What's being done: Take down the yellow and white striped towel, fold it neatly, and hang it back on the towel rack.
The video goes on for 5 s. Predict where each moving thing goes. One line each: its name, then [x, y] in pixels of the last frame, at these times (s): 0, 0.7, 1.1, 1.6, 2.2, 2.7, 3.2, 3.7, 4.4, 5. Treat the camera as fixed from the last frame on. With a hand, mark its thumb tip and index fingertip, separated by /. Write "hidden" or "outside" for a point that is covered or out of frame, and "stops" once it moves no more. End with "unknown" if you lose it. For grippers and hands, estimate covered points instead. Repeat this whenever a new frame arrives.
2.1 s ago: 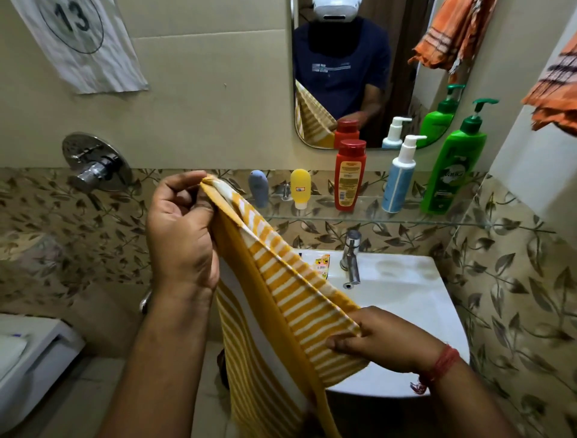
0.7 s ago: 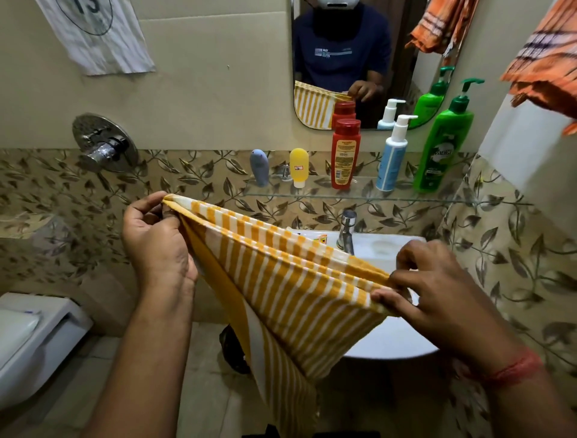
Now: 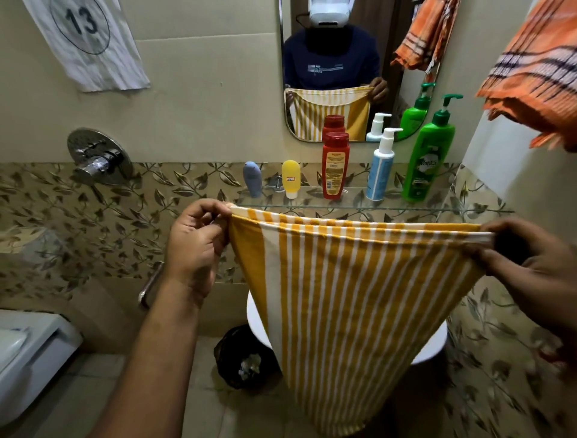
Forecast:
yellow and white striped towel: [347, 307] [367, 300] [370, 295] [327, 304] [312, 302] [312, 302] [310, 302] [312, 298] [311, 293] [333, 272]
left hand: [222, 221]/[230, 211] [253, 223]/[256, 213] [264, 222]/[268, 211] [311, 206]/[315, 192] [303, 210]/[307, 199] [308, 210]/[309, 201] [310, 208]/[305, 200] [314, 201]/[314, 184] [307, 193]/[314, 181] [220, 203]/[232, 178]
right hand: [471, 245]/[472, 240] [501, 209]/[506, 203] [486, 201]/[480, 189] [321, 207]/[328, 213] [314, 207]/[313, 201] [322, 201]/[319, 203] [320, 200]/[318, 203] [330, 190]/[324, 191] [322, 190]/[317, 192] [450, 208]/[428, 197]

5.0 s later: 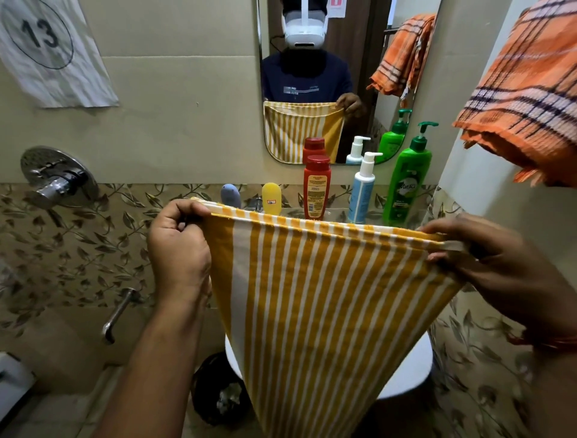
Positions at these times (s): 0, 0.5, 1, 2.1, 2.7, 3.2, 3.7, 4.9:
yellow and white striped towel: [320, 316] [320, 326] [320, 346] [342, 319] [342, 311] [350, 319] [352, 324] [327, 346]
left hand: [194, 236]/[208, 211] [186, 232]/[198, 203] [190, 244]/[206, 216] [198, 249]/[220, 218] [201, 234]/[222, 207] [216, 208]/[223, 199] [230, 204]/[225, 192] [315, 243]/[310, 225]
right hand: [442, 248]/[417, 233] [474, 254]/[451, 228] [467, 287]/[463, 272] unknown

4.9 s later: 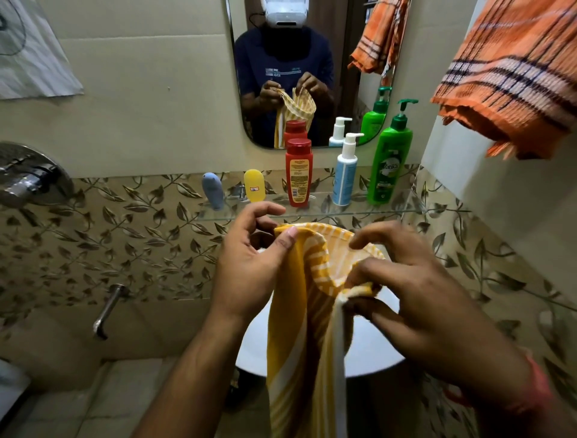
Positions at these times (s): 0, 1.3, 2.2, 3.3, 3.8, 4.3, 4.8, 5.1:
yellow and white striped towel: [308, 330] [304, 305] [331, 300] [349, 308] [354, 322] [336, 331] [335, 312] [340, 322]
left hand: [294, 228]/[288, 211] [283, 218]/[293, 212] [270, 211]/[280, 201] [336, 250]/[304, 231] [306, 257]/[308, 256] [317, 242]/[286, 187] [319, 233]/[279, 175] [316, 248]/[277, 194]
right hand: [343, 299]/[347, 295] [304, 295]/[308, 270] [384, 236]/[379, 225] [373, 248]/[375, 227] [375, 262]/[369, 252] [375, 275]/[401, 213] [361, 265]/[399, 197] [378, 242]/[390, 207]

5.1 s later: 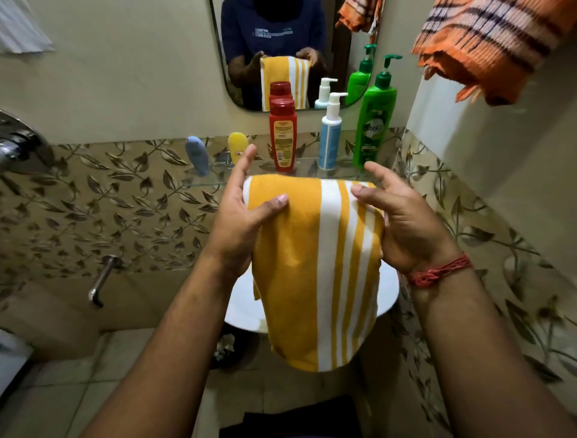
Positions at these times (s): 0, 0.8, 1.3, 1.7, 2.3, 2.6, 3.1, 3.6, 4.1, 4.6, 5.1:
yellow and white striped towel: [316, 266] [306, 206] [298, 172] [317, 167] [301, 166] [281, 207] [304, 231] [316, 213] [416, 173] outside outside
left hand: [291, 195]/[254, 146] [282, 138]/[255, 87] [264, 90]/[229, 41] [284, 90]/[251, 38] [262, 84]/[228, 28] [255, 131]/[230, 81] [267, 148]/[255, 110] [279, 140]/[268, 109] outside unknown
right hand: [352, 190]/[366, 160] [314, 245]/[338, 194] [323, 321]/[314, 320] [224, 279]/[218, 254] [262, 328]/[261, 322] [327, 174]/[318, 167] [342, 152]/[358, 116] [348, 148]/[364, 120] outside unknown

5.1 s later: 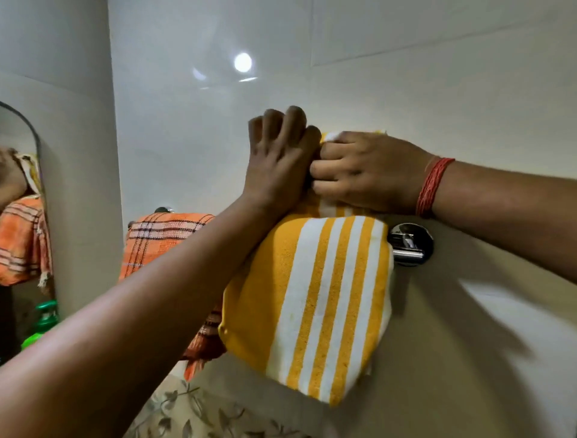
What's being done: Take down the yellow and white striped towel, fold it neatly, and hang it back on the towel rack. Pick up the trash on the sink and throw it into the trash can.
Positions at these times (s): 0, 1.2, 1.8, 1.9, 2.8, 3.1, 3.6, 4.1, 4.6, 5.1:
yellow and white striped towel: [308, 289] [315, 304] [308, 300] [310, 300] [317, 295] [307, 300] [316, 293] [316, 293] hidden hidden
left hand: [303, 146]/[303, 142] [297, 212]/[298, 230] [238, 329]/[245, 320] [229, 332]/[246, 331] [235, 357]/[237, 359] [265, 358]/[246, 302] outside/[152, 433] outside outside outside
right hand: [324, 175]/[319, 180] [279, 256]/[296, 246] [328, 274]/[346, 238] [342, 306]/[370, 273] [351, 365]/[349, 352] [344, 318]/[398, 284] outside outside outside outside

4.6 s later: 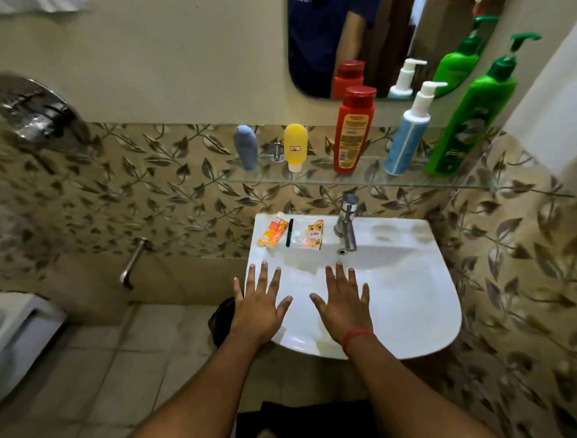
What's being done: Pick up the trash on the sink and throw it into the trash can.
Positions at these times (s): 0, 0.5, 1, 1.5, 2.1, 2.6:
small orange carton: [273, 232] [273, 232] [279, 228] [225, 247] [180, 318] [222, 329]
clear printed plastic packet: [307, 234] [307, 234] [307, 232] [265, 237] [210, 311] [242, 324]
left hand: [289, 294]/[276, 265] [289, 259]/[275, 245] [278, 240]/[265, 235] [223, 256]/[227, 260] [183, 332]/[182, 328] [223, 336]/[224, 337]
right hand: [313, 291]/[330, 264] [311, 262]/[321, 251] [315, 245]/[310, 255] [280, 250]/[276, 258] [221, 325]/[218, 326] [244, 330]/[239, 343]

